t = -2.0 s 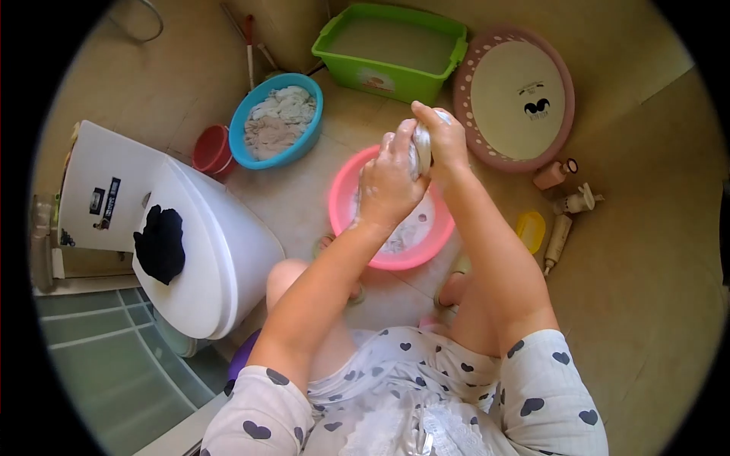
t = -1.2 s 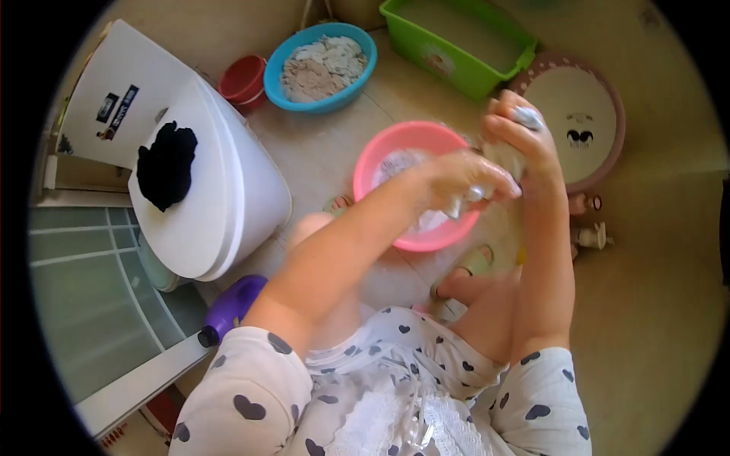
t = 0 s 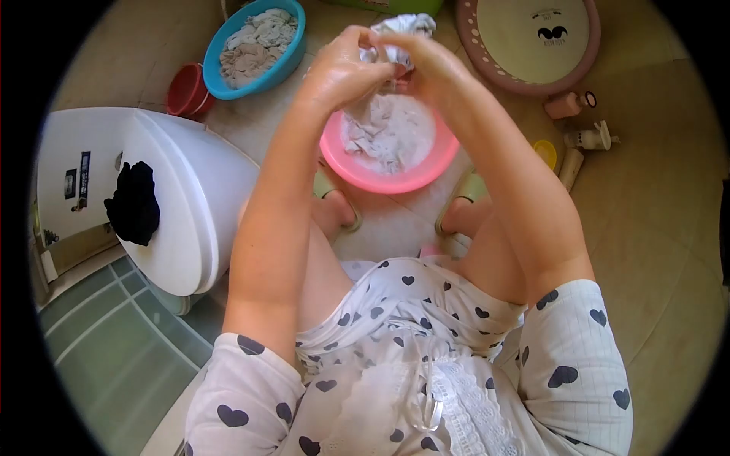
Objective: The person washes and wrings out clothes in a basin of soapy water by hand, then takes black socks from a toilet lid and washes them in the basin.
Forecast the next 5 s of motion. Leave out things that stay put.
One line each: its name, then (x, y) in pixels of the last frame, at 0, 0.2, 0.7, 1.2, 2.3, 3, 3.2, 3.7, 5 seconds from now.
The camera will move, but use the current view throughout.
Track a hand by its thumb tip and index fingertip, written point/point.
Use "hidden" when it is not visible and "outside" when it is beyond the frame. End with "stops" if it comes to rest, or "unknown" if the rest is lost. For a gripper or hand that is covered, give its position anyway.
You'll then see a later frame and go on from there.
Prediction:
small white garment: (394, 41) (376, 62) hidden hidden hidden hidden hidden hidden hidden
bunch of black socks: (133, 203) (133, 203) (133, 203) (133, 203) (54, 257) (138, 219) (111, 232) (155, 123) (425, 106)
left hand: (399, 70)/(371, 41) (365, 59)/(347, 38) (353, 58)/(342, 41) (173, 105)/(126, 98) unknown
right hand: (378, 35)/(376, 40) (369, 52)/(368, 58) (364, 75)/(360, 64) (384, 105)/(373, 61) (383, 86)/(374, 49) (384, 85)/(373, 51) (385, 84)/(373, 50) (393, 133)/(380, 46) (426, 107)/(439, 102)

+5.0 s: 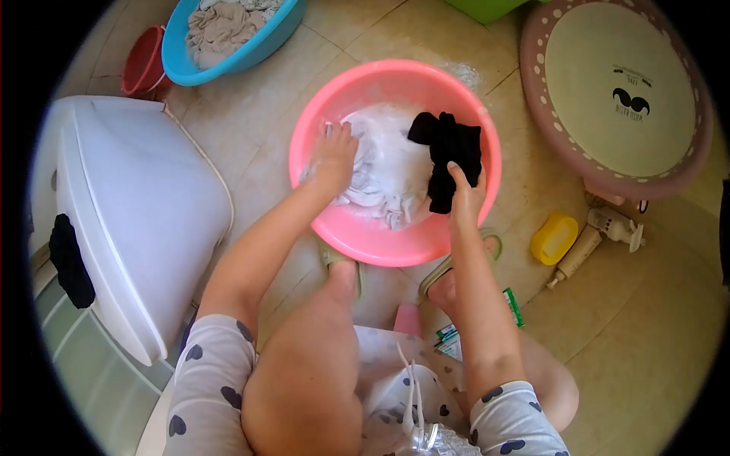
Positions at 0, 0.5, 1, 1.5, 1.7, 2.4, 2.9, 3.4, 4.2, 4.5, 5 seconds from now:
bunch of black socks: (449, 152) (427, 125) (404, 139) (386, 139) (387, 142) (388, 139) (410, 145) (396, 149) (405, 155) (379, 155) (409, 143)
pile of soapy white clothes: (359, 182) (343, 163) (337, 150) stops
left hand: (345, 166)/(348, 135) (390, 229)/(390, 212) (402, 156)/(399, 122) (400, 101)/(400, 115) (389, 115)/(401, 130) (395, 102)/(394, 115) (391, 115)/(383, 120) (398, 129)/(411, 139) (391, 142)/(403, 147) (378, 130)/(395, 145) (394, 141)/(399, 139)
right hand: (452, 165)/(472, 155) (424, 142)/(452, 117) (408, 177)/(409, 146) (382, 138)/(395, 132) (392, 122)/(402, 121) (380, 147)/(386, 142) (422, 153)/(445, 147) (402, 121)/(416, 124) (425, 128)/(437, 126) (376, 183)/(385, 174) (422, 140)/(434, 141)

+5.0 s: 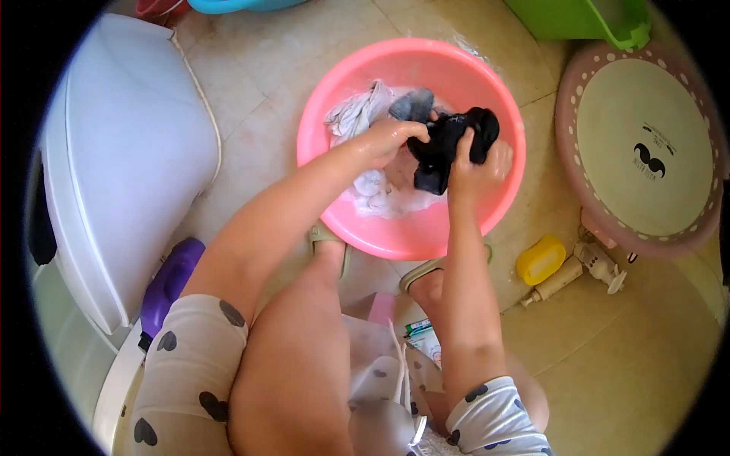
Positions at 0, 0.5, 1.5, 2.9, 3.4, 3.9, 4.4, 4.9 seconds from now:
bunch of black socks: (445, 137) (423, 137) (417, 144) (414, 143) (412, 146) (425, 136) (422, 144) (418, 142)
left hand: (430, 129)/(433, 128) (441, 124)/(412, 110) (430, 148)/(429, 142) (417, 154)/(422, 157) (420, 143)/(392, 133) (420, 131)/(422, 136) (420, 146)/(426, 153) (400, 140)/(412, 139)
right hand: (458, 137)/(470, 141) (414, 154)/(426, 155) (411, 153)/(417, 153) (410, 140)/(417, 149) (376, 175)/(385, 181) (434, 160)/(447, 154) (445, 151)/(454, 158) (427, 180)/(410, 175)

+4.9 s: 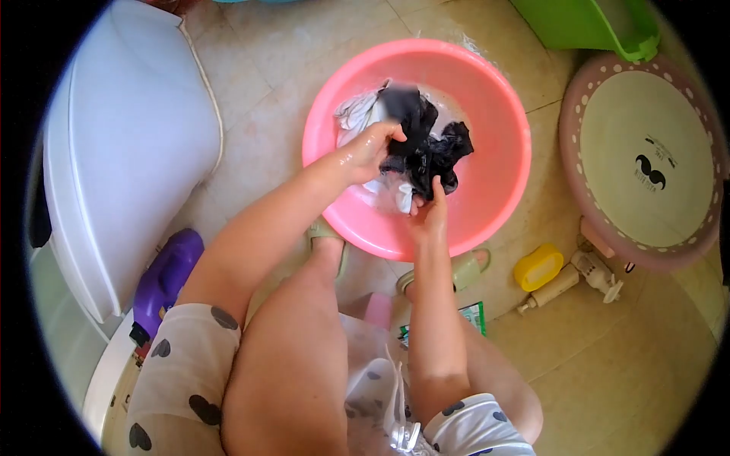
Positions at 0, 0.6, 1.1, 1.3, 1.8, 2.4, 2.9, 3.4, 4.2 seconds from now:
bunch of black socks: (424, 142) (440, 137) (439, 142) (424, 142) (417, 145) (430, 146) (436, 136) (421, 146) (423, 149)
left hand: (407, 139)/(419, 139) (413, 158)/(414, 160) (440, 138)/(443, 159) (427, 129)/(434, 138) (428, 153)/(432, 167) (427, 138)/(425, 161) (431, 140)/(439, 154) (428, 139)/(432, 151) (405, 120)/(412, 116)
right hand: (431, 181)/(415, 176) (460, 168)/(461, 164) (412, 168)/(433, 163) (378, 157)/(401, 154) (431, 152)/(433, 159) (404, 166)/(411, 180) (432, 161)/(437, 159) (432, 158)/(431, 154) (466, 156)/(463, 143)

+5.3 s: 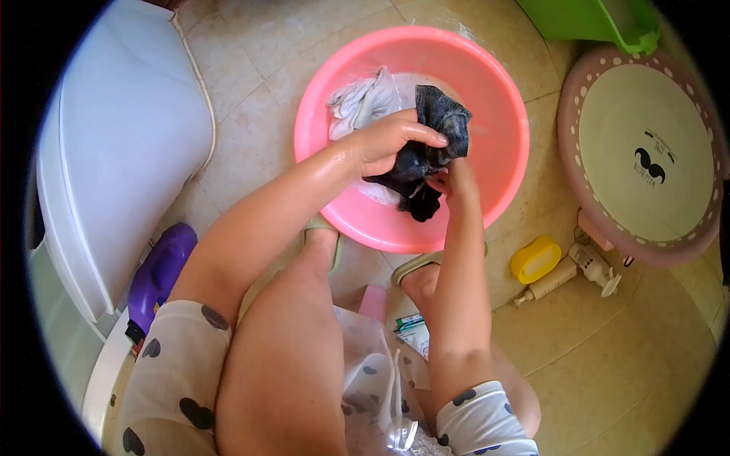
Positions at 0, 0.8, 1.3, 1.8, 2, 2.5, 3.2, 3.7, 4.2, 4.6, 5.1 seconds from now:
bunch of black socks: (429, 146) (419, 127) (422, 148) (421, 168) (424, 134) (410, 160) (411, 130) (416, 146) (428, 138) (400, 137) (412, 125)
left hand: (440, 140)/(454, 134) (453, 172)/(463, 148) (422, 134)/(442, 139) (424, 123)/(435, 137) (409, 99)/(403, 109) (423, 131)/(428, 133) (414, 101)/(419, 113) (415, 114)/(416, 132) (408, 95)/(412, 102) (412, 111)/(420, 121) (409, 96)/(421, 106)
right hand: (445, 146)/(442, 143) (475, 137)/(472, 129) (406, 135)/(412, 135) (466, 127)/(464, 130) (452, 149)/(464, 136) (431, 132)/(436, 140) (398, 145)/(408, 137) (402, 129)/(412, 141) (451, 133)/(459, 135) (365, 148)/(376, 150) (415, 138)/(423, 128)

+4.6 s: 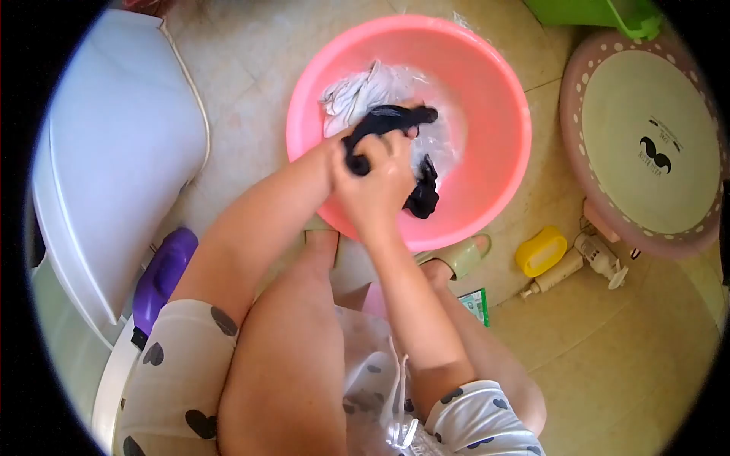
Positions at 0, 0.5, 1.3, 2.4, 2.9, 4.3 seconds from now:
bunch of black socks: (395, 132) (408, 119) (407, 128) (404, 127) (391, 121) (399, 124)
left hand: (406, 105)/(415, 115) (403, 89)/(416, 98) (415, 93)/(408, 97) (414, 105)/(424, 111) (405, 84)/(415, 100) (397, 88)/(409, 100)
right hand: (357, 146)/(369, 148) (412, 132)/(420, 121) (422, 127)/(426, 118) (377, 125)/(384, 131) (379, 139)/(382, 129) (397, 137)/(412, 123)

